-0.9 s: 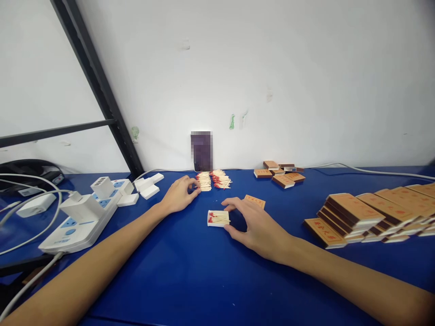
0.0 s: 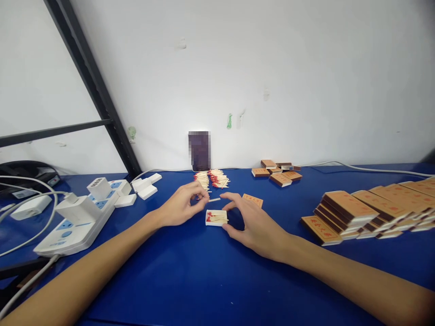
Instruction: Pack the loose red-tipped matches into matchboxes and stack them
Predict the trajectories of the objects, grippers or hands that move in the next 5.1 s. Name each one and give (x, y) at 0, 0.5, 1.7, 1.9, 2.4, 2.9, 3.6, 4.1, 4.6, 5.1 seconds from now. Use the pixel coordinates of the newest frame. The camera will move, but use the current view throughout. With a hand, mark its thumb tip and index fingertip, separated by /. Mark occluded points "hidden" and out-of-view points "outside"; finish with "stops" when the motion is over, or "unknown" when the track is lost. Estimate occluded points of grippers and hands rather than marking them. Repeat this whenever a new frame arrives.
red-tipped match: (213, 200) (204, 198) (206, 195) (206, 196) (217, 209) hidden hidden hidden hidden hidden
left hand: (207, 199)/(207, 203) (199, 198)/(198, 199) (202, 197)/(199, 199) (201, 197)/(200, 196) (213, 208)/(210, 212) (216, 226)/(219, 215) (217, 224)/(221, 217) (218, 222)/(215, 222) (218, 225)/(218, 217) (218, 226)/(217, 221)
right hand: (226, 225)/(219, 200) (227, 225)/(223, 218) (226, 224)/(222, 219) (226, 223)/(221, 221) (225, 223)/(220, 223) (225, 223)/(228, 221) (225, 225)/(220, 218) (225, 223)/(220, 225) (225, 225)/(222, 221) (225, 224)/(220, 222)

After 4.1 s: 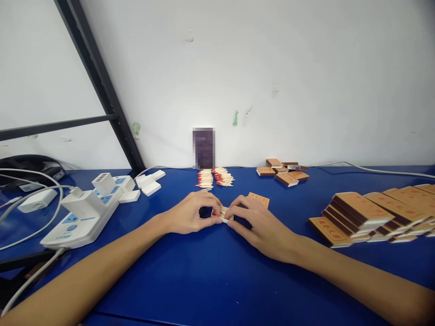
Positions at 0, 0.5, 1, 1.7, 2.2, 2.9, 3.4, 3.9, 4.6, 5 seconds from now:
red-tipped match: hidden hidden hidden (205, 190) (206, 196) (225, 211) hidden hidden hidden hidden
left hand: (224, 221)/(220, 220) (223, 224)/(223, 215) (223, 224)/(222, 219) (201, 190)/(200, 191) (202, 191)/(199, 198) (219, 210)/(217, 214) (198, 187)/(198, 188) (199, 189)/(199, 192) (210, 193)/(208, 196) (209, 193)/(206, 197)
right hand: (230, 221)/(225, 223) (230, 223)/(227, 219) (231, 223)/(225, 220) (231, 224)/(225, 222) (232, 223)/(223, 204) (233, 224)/(224, 194) (232, 224)/(226, 220) (232, 224)/(226, 221) (234, 224)/(224, 193) (233, 224)/(223, 193)

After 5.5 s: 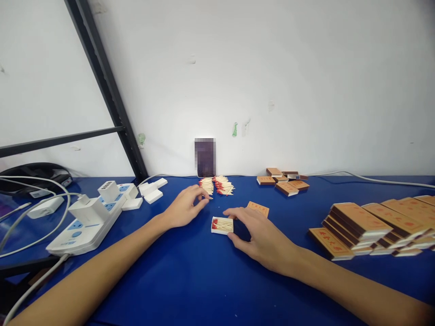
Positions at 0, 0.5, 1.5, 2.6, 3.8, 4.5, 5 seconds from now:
red-tipped match: (209, 197) (208, 202) (209, 208) (204, 197) (207, 198) (225, 221) hidden
left hand: (209, 201)/(209, 204) (205, 197)/(204, 201) (206, 204)/(203, 207) (199, 197)/(198, 198) (204, 196)/(203, 199) (221, 214)/(220, 219) (199, 197)/(200, 199)
right hand: (232, 233)/(223, 215) (231, 232)/(224, 230) (231, 233)/(222, 221) (232, 233)/(223, 205) (232, 234)/(222, 209) (232, 234)/(223, 206) (232, 234)/(217, 222)

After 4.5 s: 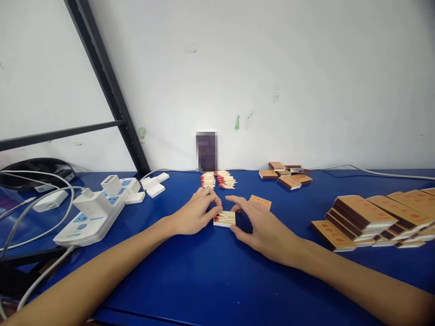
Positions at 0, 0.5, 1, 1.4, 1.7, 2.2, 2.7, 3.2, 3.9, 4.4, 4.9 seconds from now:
red-tipped match: hidden (207, 193) (222, 211) hidden hidden hidden hidden hidden hidden hidden hidden
red-tipped match: hidden hidden hidden hidden hidden (208, 189) (225, 214) hidden hidden hidden hidden
red-tipped match: hidden hidden hidden hidden hidden hidden hidden hidden hidden (205, 199) (217, 202)
left hand: (222, 207)/(221, 212) (201, 191)/(202, 193) (217, 205)/(215, 211) (216, 197)/(218, 201) (200, 188)/(202, 187) (202, 189)/(203, 190) (219, 209)/(218, 214) (206, 183)/(197, 191) (204, 190)/(204, 190) (204, 197)/(201, 200) (212, 202)/(209, 206)
right hand: (234, 226)/(225, 199) (233, 226)/(218, 215) (233, 228)/(228, 219) (233, 227)/(223, 216) (232, 226)/(222, 224) (232, 227)/(223, 219) (233, 227)/(225, 202) (232, 227)/(221, 219) (232, 228)/(223, 216) (233, 228)/(223, 216) (233, 227)/(224, 200)

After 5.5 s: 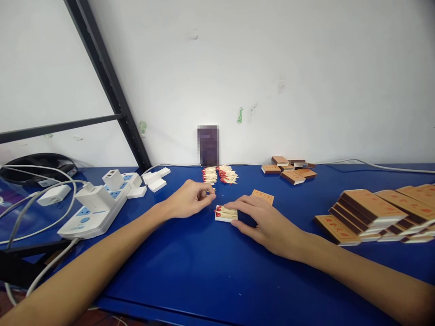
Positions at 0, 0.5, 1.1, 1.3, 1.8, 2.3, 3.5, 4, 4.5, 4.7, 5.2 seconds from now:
red-tipped match: hidden (207, 196) (217, 197) (229, 209) hidden hidden hidden hidden hidden hidden hidden
red-tipped match: hidden hidden hidden hidden (216, 199) (228, 206) hidden hidden hidden hidden hidden
red-tipped match: hidden hidden hidden hidden hidden hidden (211, 192) (227, 205) hidden hidden hidden
left hand: (216, 198)/(212, 203) (203, 196)/(202, 196) (214, 198)/(210, 202) (222, 205)/(219, 207) (215, 198)/(209, 204) (228, 204)/(223, 209) (207, 190)/(206, 193) (222, 202)/(218, 207) (222, 207)/(223, 209) (216, 203)/(211, 210) (226, 210)/(214, 212)
right hand: (235, 221)/(223, 211) (235, 221)/(218, 216) (236, 222)/(225, 194) (236, 222)/(228, 190) (236, 221)/(224, 217) (236, 222)/(233, 209) (236, 222)/(228, 201) (236, 221)/(227, 196) (236, 222)/(231, 216) stops

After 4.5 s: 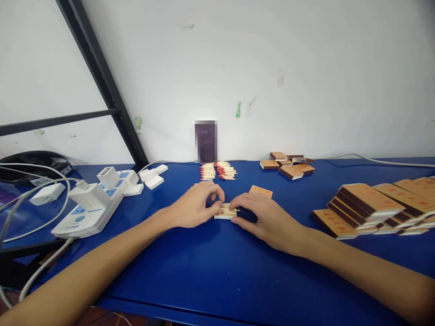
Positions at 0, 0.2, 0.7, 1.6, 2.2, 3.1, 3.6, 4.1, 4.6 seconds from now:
white matchbox tray: (226, 212) (226, 211) (226, 211) (227, 210) (227, 209) (225, 201) (225, 206) hidden hidden
orange matchbox sleeve: (261, 193) (261, 193) (261, 193) (261, 193) (261, 193) (250, 203) (245, 205) (235, 221) (243, 248)
left hand: (221, 203)/(221, 205) (214, 199)/(209, 206) (224, 206)/(212, 208) (222, 218)/(228, 208) (222, 219)/(225, 209) (222, 210)/(223, 198) (221, 215)/(226, 202) (233, 240)/(218, 216) (235, 267)/(223, 230)
right hand: (234, 218)/(229, 212) (235, 218)/(230, 212) (235, 216)/(232, 213) (236, 215)/(228, 208) (236, 215)/(228, 207) (257, 208)/(246, 197) (251, 210)/(243, 202) (243, 227)/(232, 219) (259, 256)/(240, 248)

